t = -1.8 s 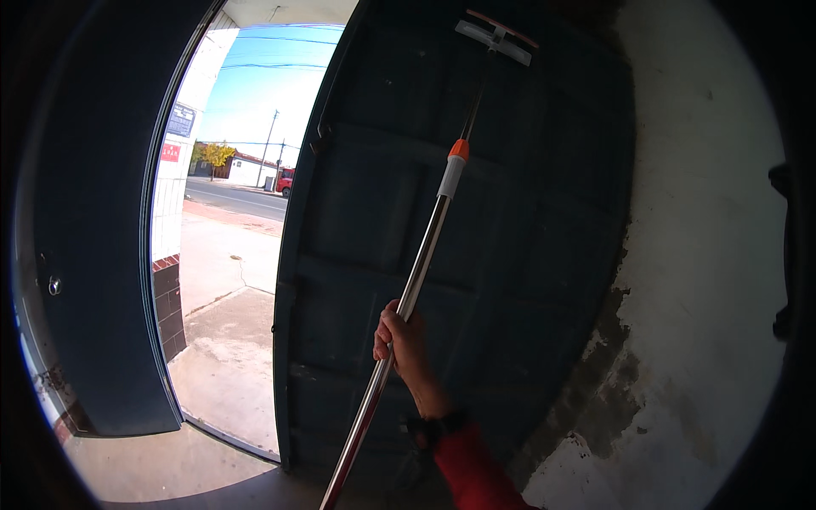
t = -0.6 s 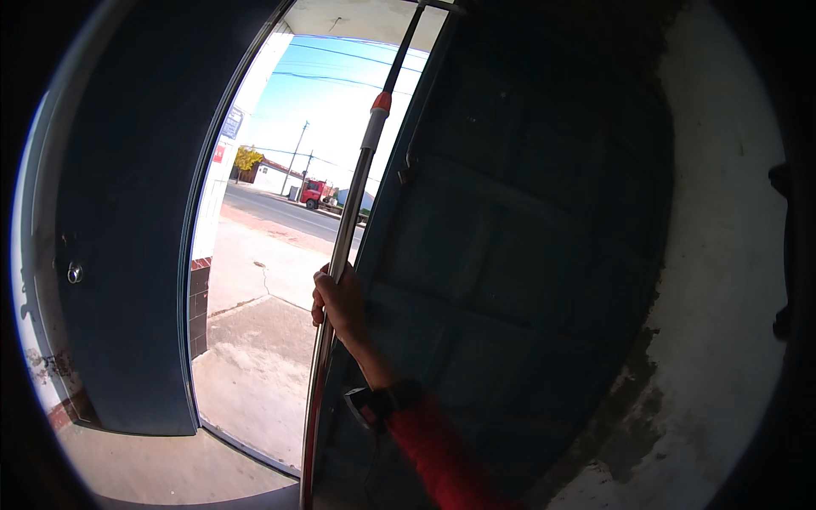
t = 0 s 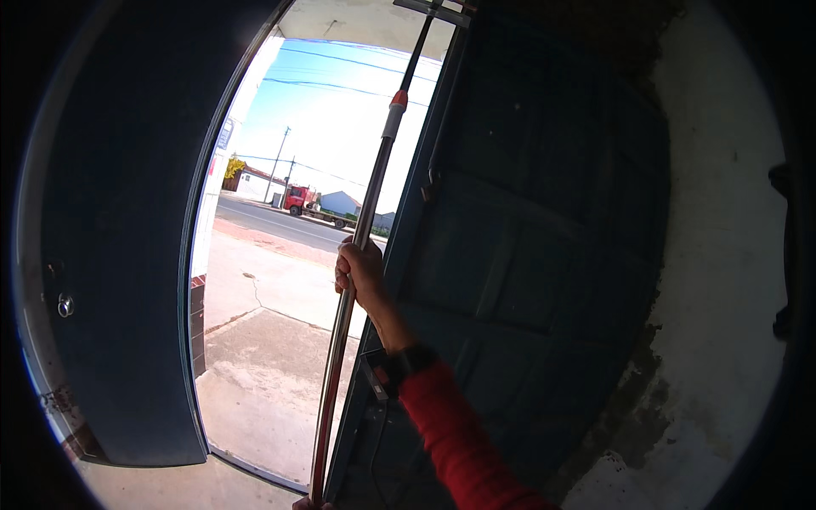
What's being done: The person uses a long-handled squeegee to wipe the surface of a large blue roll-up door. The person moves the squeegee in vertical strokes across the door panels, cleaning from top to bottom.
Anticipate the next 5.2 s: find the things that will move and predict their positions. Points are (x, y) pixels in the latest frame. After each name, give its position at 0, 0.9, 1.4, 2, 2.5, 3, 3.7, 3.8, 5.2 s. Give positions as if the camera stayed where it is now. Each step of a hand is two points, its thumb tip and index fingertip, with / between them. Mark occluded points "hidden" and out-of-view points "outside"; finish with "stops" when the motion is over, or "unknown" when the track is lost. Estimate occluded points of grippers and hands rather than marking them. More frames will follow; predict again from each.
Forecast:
long-handled squeegee with orange collar: (376, 185) (394, 154) (352, 218) (318, 321) (307, 408) (280, 507) (456, 455) (470, 432) (488, 384)
left hand: (336, 508)/outside (350, 432)/(344, 438) (323, 509)/outside outside outside unknown
right hand: (342, 247)/(345, 247) (371, 179)/(373, 182) (316, 293)/(319, 293) (285, 416)/(290, 414) outside outside outside outside (502, 509)/(502, 509)

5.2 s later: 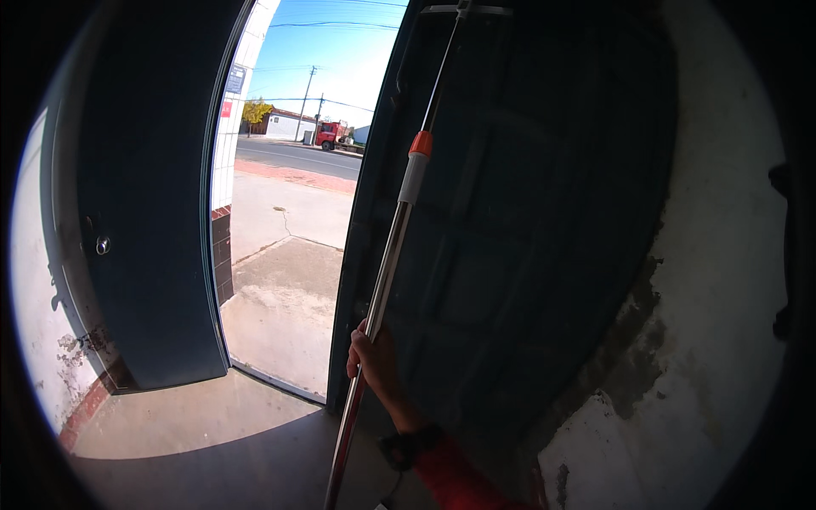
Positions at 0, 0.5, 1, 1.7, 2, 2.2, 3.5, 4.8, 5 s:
long-handled squeegee with orange collar: (395, 236) (352, 280) (319, 362) (526, 282) (556, 206) (551, 223) (489, 353) (544, 268) (582, 212)
left hand: outside outside outside outside outside (446, 505)/(441, 508) outside outside (445, 495)/(439, 501)
right hand: (353, 328)/(357, 332) (315, 371)/(317, 374) (271, 468)/(278, 468) (480, 382)/(475, 387) (549, 270)/(547, 271) (549, 292)/(546, 289) (473, 445)/(468, 441) (543, 344)/(538, 347) (581, 273)/(575, 281)

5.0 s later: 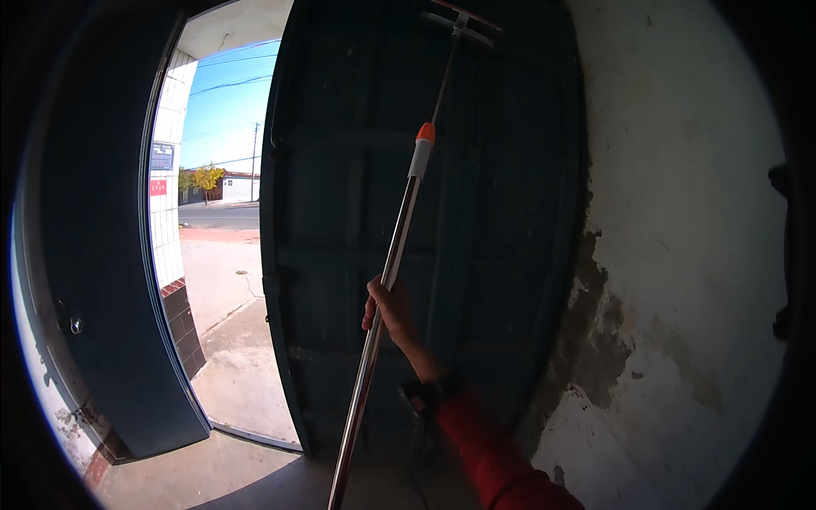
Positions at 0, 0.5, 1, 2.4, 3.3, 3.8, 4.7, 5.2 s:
long-handled squeegee with orange collar: (405, 213) (428, 152) (443, 128) (534, 146) (524, 161) (529, 182) (550, 221) (587, 176)
left hand: outside (369, 462)/(365, 468) (383, 406)/(376, 409) (497, 372)/(488, 372) (491, 405)/(484, 406) (504, 420)/(497, 421) (519, 498)/(512, 499) (560, 451)/(554, 454)
right hand: (370, 281)/(371, 291) (406, 199)/(404, 208) (416, 176)/(417, 184) (517, 190)/(519, 196) (507, 220)/(509, 228) (510, 260)/(512, 267) (536, 312)/(538, 318) (571, 236)/(573, 243)

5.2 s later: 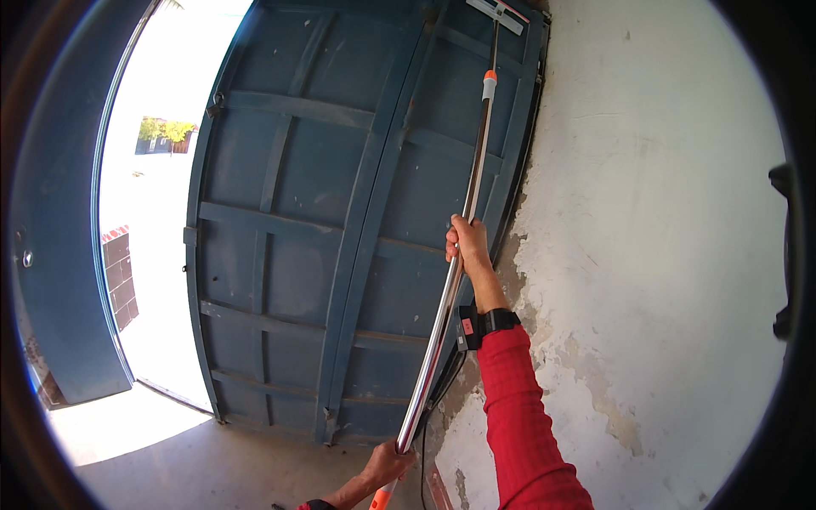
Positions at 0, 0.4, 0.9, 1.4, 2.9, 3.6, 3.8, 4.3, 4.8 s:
long-handled squeegee with orange collar: (481, 153) (479, 177) (470, 201) (479, 208) (510, 167) (523, 174) (529, 181) (529, 217) (532, 182)
left hand: (415, 457)/(409, 459) (406, 463)/(399, 465) (392, 482)/(385, 482) (374, 477)/(366, 475) (396, 460)/(397, 459) (454, 433)/(452, 432) (462, 443)/(460, 441) (445, 479)/(445, 477) (477, 420)/(476, 419)
right hand: (455, 218)/(457, 226) (447, 252)/(448, 260) (433, 289)/(435, 295) (431, 294)/(433, 300) (465, 254)/(470, 253) (506, 243)/(514, 245) (513, 260)/(521, 260) (498, 315)/(505, 317) (519, 251)/(527, 252)

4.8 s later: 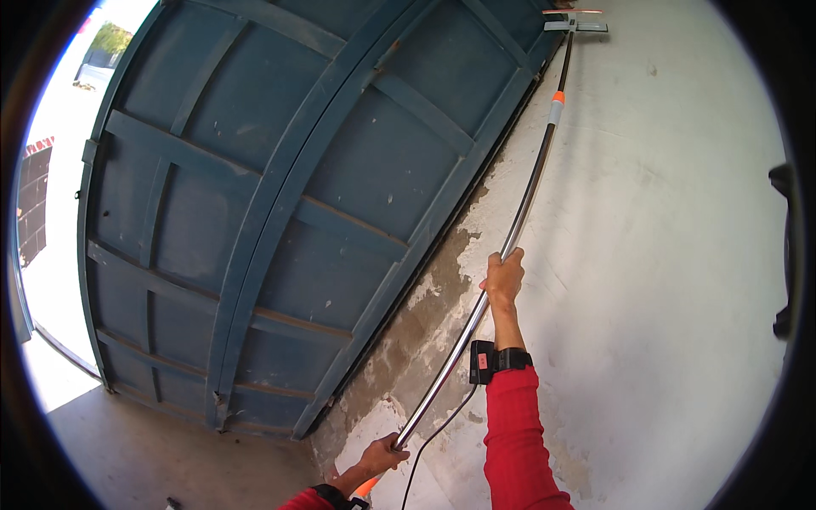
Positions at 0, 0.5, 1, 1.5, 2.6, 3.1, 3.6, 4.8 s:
long-handled squeegee with orange collar: (537, 176) (529, 181) (522, 199) (510, 222) (494, 220) (412, 204) (366, 185) (375, 218)
left hand: (408, 455)/(406, 453) (415, 456)/(416, 453) (397, 478)/(397, 476) (376, 501)/(375, 499) outside outside outside outside
right hand: (495, 255)/(505, 259) (491, 266)/(505, 266) (472, 299)/(487, 297) (448, 338)/(462, 334) (417, 350)/(426, 345) (317, 339)/(316, 340) (271, 337)/(272, 339) (269, 407)/(274, 407)

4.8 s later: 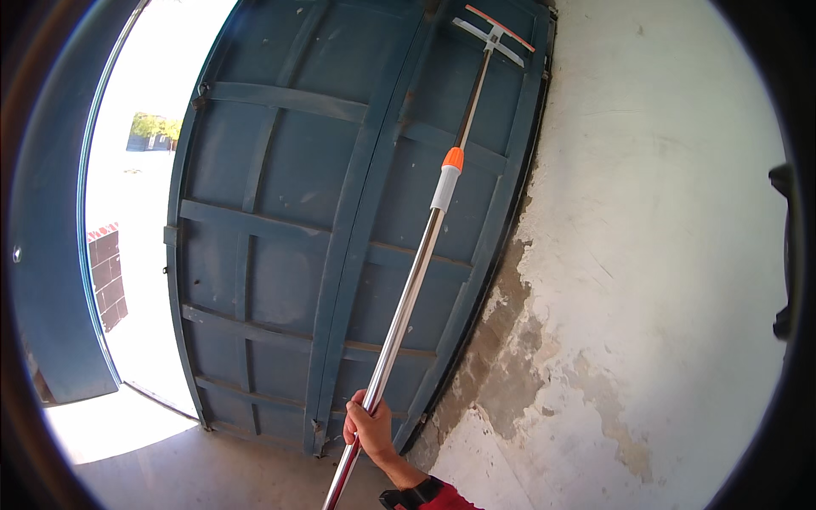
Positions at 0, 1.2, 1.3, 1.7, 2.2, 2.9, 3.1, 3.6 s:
long-handled squeegee with orange collar: (425, 251) (453, 246) (438, 272) (400, 347) (370, 410) (362, 414) (338, 430) (304, 455)
right hand: (351, 400)/(355, 400) (377, 369)/(378, 367) (360, 392)/(362, 389) (309, 464)/(311, 461) outside (296, 462)/(299, 463) (267, 472)/(270, 471) (233, 482)/(234, 482)

